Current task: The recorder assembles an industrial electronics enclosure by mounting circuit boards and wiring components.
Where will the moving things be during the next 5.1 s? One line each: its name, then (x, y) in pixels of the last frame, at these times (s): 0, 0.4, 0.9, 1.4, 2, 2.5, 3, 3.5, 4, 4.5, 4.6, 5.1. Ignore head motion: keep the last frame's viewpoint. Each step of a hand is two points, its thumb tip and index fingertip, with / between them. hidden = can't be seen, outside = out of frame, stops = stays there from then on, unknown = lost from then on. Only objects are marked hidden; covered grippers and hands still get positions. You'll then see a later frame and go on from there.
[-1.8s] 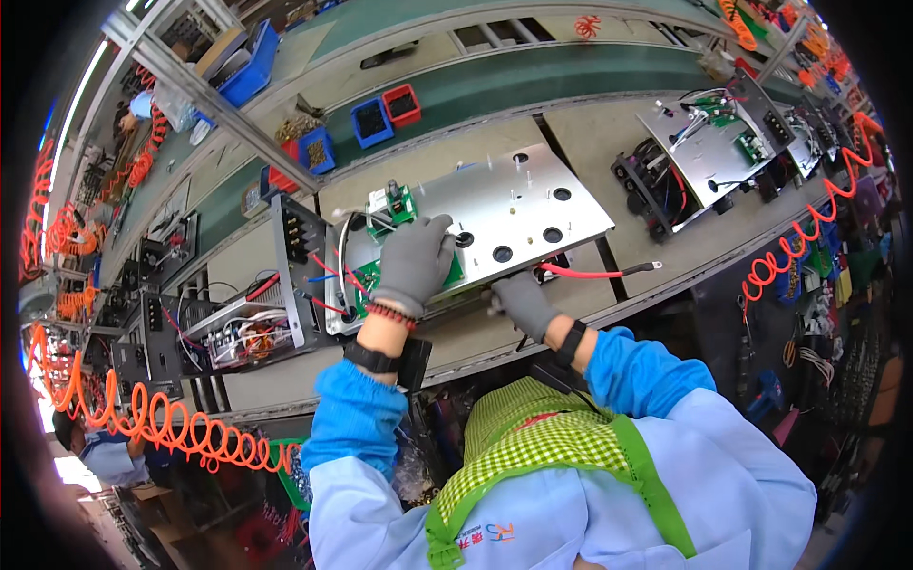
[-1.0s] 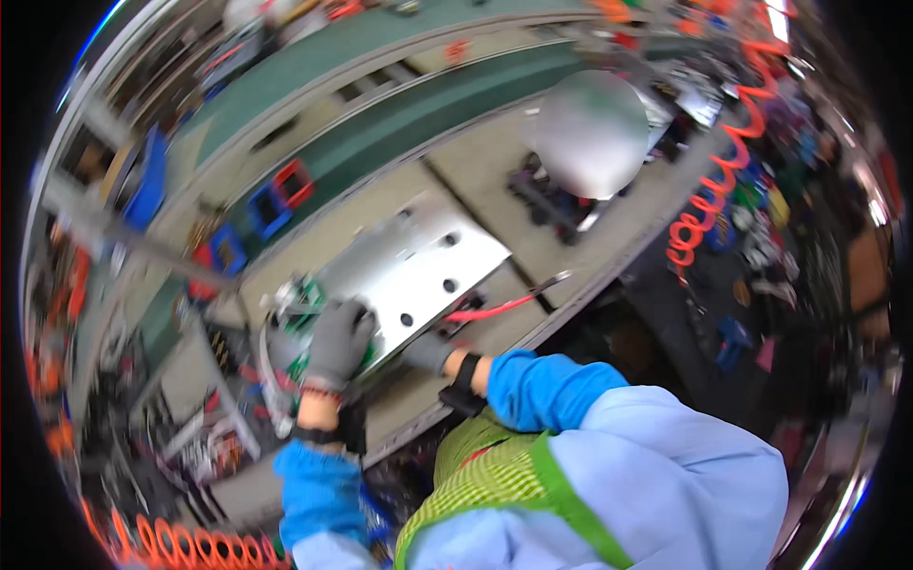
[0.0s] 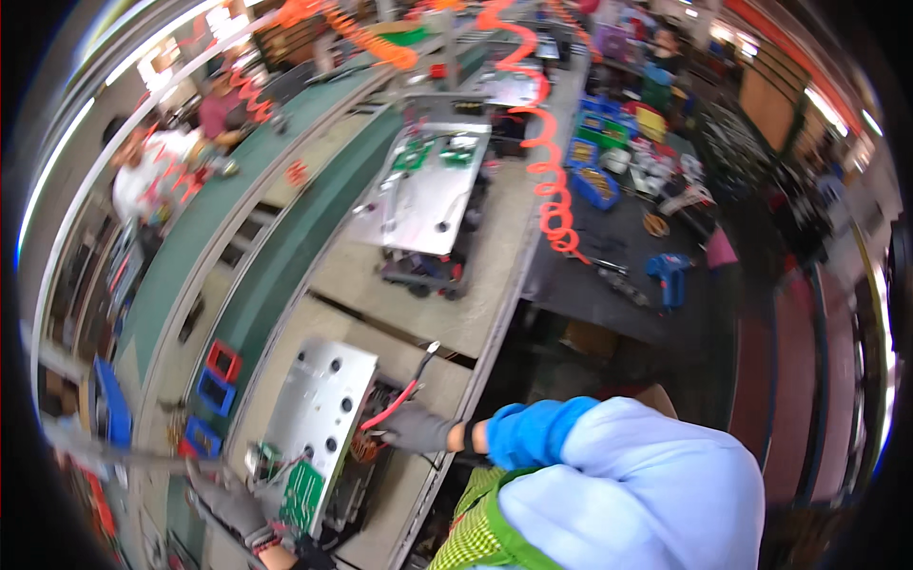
black cable with white connector: hidden hidden (409, 421) (422, 417) (392, 430) (410, 436) (413, 459) (411, 452) (426, 441) (435, 441) (436, 442) (420, 434)
left hand: (220, 471)/(193, 460) (395, 449)/(386, 436) (428, 452)/(414, 423) (410, 433)/(402, 425) (401, 455)/(388, 438) (398, 457)/(393, 442) (368, 466)/(383, 443) (366, 459)/(377, 449) (378, 435)/(379, 438) (392, 427)/(386, 418) (394, 426)/(389, 416) (375, 430)/(376, 418)
right hand: (389, 439)/(381, 426) (399, 442)/(398, 429) (443, 436)/(439, 425) (413, 433)/(411, 419) (400, 456)/(387, 444) (389, 455)/(379, 445) (383, 467)/(370, 456) (383, 463)/(362, 452) (372, 427)/(331, 412) stops

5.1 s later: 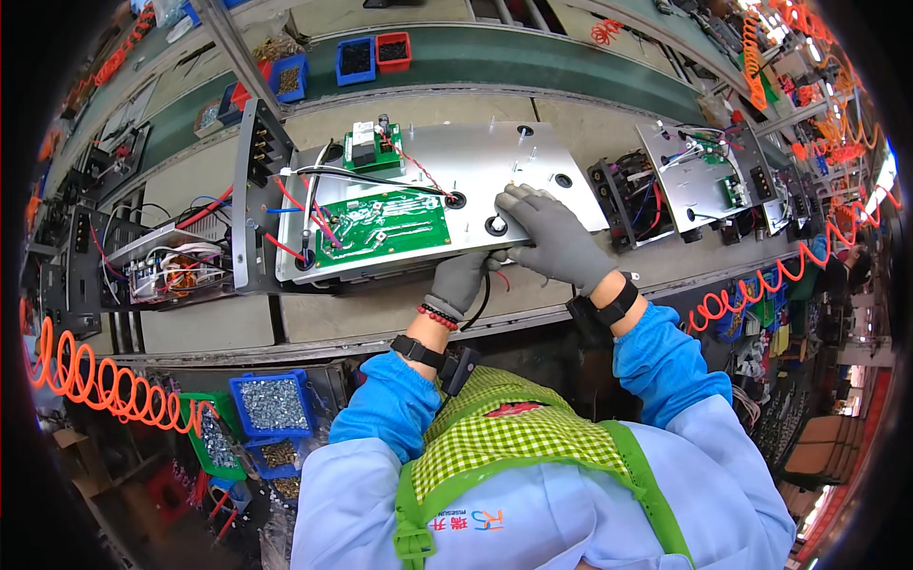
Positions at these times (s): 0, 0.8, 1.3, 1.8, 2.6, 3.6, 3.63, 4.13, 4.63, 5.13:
black cable with white connector: (485, 292) (485, 298) (502, 209) stops
left hand: (487, 252)/(499, 245) (488, 252)/(475, 268) (489, 285)/(499, 274) (481, 308)/(465, 299) (493, 286)/(491, 290) (486, 209)/(481, 204) (486, 209)/(480, 204) (483, 212)/(480, 207) (486, 215)/(478, 206) (491, 236)/(487, 217)
right hand: (512, 250)/(502, 199) (497, 176)/(496, 201) (526, 156)/(515, 159) (776, 116)/(759, 88) (521, 290)/(506, 276) (486, 240)/(465, 240) (488, 241)/(465, 239) (478, 232)/(466, 228) (471, 263)/(456, 258) (543, 336)/(530, 292)

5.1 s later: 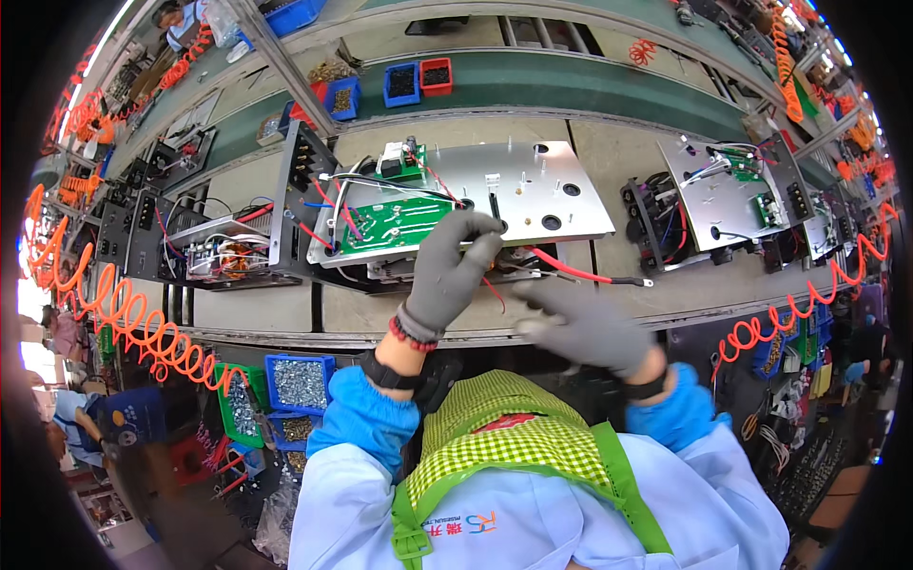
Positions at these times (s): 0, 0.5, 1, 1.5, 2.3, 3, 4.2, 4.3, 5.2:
silver metal mounting plate with green circuit boards: (459, 194) (457, 198) (452, 194) (438, 195) (443, 202) (431, 202) (436, 203) (434, 204) (465, 202)
yellow and black handled screwdriver: hidden hidden hidden hidden hidden hidden (482, 179) (482, 179) (412, 164)
left hand: (483, 237)/(484, 221) (312, 266)/(325, 261) (346, 269)/(326, 259) (344, 274)/(317, 271) (294, 325)/(271, 304) (357, 406)/(349, 396) (338, 263)/(311, 253) (339, 263)/(312, 253) (477, 316)/(461, 297)
right hand: (527, 333)/(526, 294) (587, 170)/(597, 194) (574, 177)/(575, 181) (564, 179)/(563, 180) (572, 177)/(576, 187) (598, 123)/(604, 106) (488, 193)/(485, 178) (484, 186)/(484, 175) (407, 201)/(377, 156)

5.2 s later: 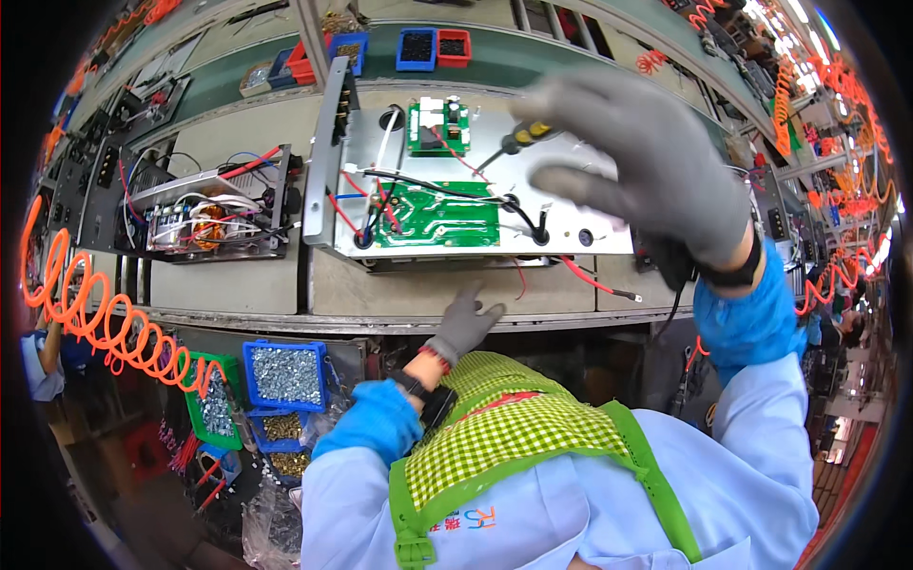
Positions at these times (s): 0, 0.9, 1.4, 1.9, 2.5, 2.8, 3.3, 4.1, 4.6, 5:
left hand: (495, 303)/(474, 281) (575, 252)/(577, 275) (577, 260)/(575, 279) (570, 232)/(578, 218) (573, 237)/(578, 234) (590, 228)/(565, 239) (590, 218)/(555, 238) (586, 216)/(582, 193) (583, 211)/(576, 196) (580, 205)/(579, 197)
right hand: (549, 185)/(529, 125) (580, 279)/(571, 260) (581, 265)/(569, 264) (561, 263)/(550, 264) (599, 243)/(585, 233) (562, 197)/(556, 191) (559, 187)/(554, 180) (569, 220)/(555, 206) (557, 216)/(548, 203) (558, 217)/(550, 197)

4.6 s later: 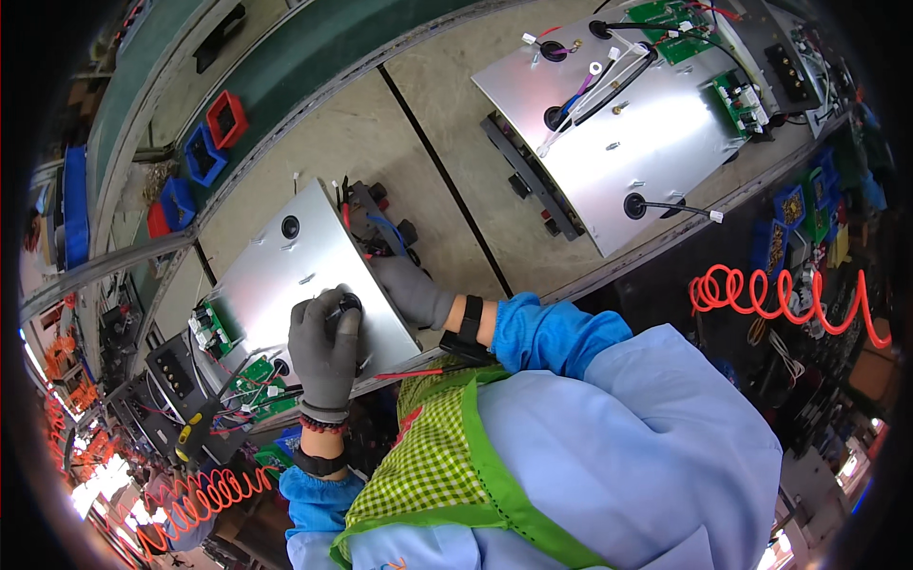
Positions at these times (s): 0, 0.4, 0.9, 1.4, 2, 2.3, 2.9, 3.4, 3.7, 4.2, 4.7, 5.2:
blue and purple wires with ring terminal: hidden hidden (338, 314) (332, 318) (334, 323) (331, 323) (316, 332) (307, 331) stops
black cable with white connector: hidden hidden hidden (388, 124) hidden hidden hidden (310, 336) (344, 288) stops
red cable with black sleeved end: (345, 208) (345, 208) (345, 208) (345, 208) (345, 208) (345, 208) (345, 208) (307, 203) (319, 196) (339, 184) (358, 173) (330, 178)
left hand: (350, 316)/(338, 295) (339, 315)/(338, 300) (322, 328)/(325, 320) (317, 329)/(319, 325) (328, 344)/(329, 339) (319, 334)/(321, 326) (331, 328)/(324, 311) (294, 357)/(291, 363) (244, 381)/(240, 318) (283, 279)/(271, 265) (284, 276)/(275, 264) (279, 253)/(276, 235)
right hand: (360, 296)/(348, 280) (352, 308)/(334, 288) (361, 248)/(348, 220) (349, 156)/(347, 173) (363, 297)/(354, 290) (357, 308)/(345, 304) (357, 331)/(348, 318) (330, 237)/(331, 225) (326, 240)/(329, 224) (335, 221)/(340, 210) (354, 106)/(349, 109) (337, 224)/(336, 225)

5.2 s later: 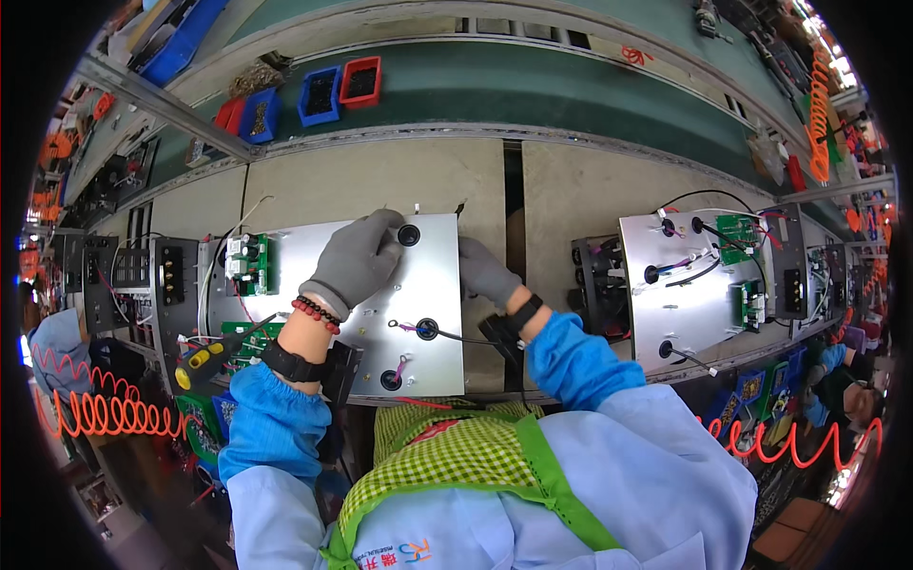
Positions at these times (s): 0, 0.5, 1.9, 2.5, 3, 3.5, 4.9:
left hand: (394, 244)/(397, 226) (413, 249)/(401, 228) (263, 474)/(250, 469) (269, 469)/(263, 467) (257, 491)/(258, 484) (279, 461)/(277, 459) (327, 460)/(342, 463)
right hand: (437, 250)/(428, 248) (421, 235)/(406, 231) (491, 415)/(502, 406) (417, 431)/(427, 419) (421, 424)/(430, 413) (424, 438)/(433, 430) (612, 469)/(631, 463)

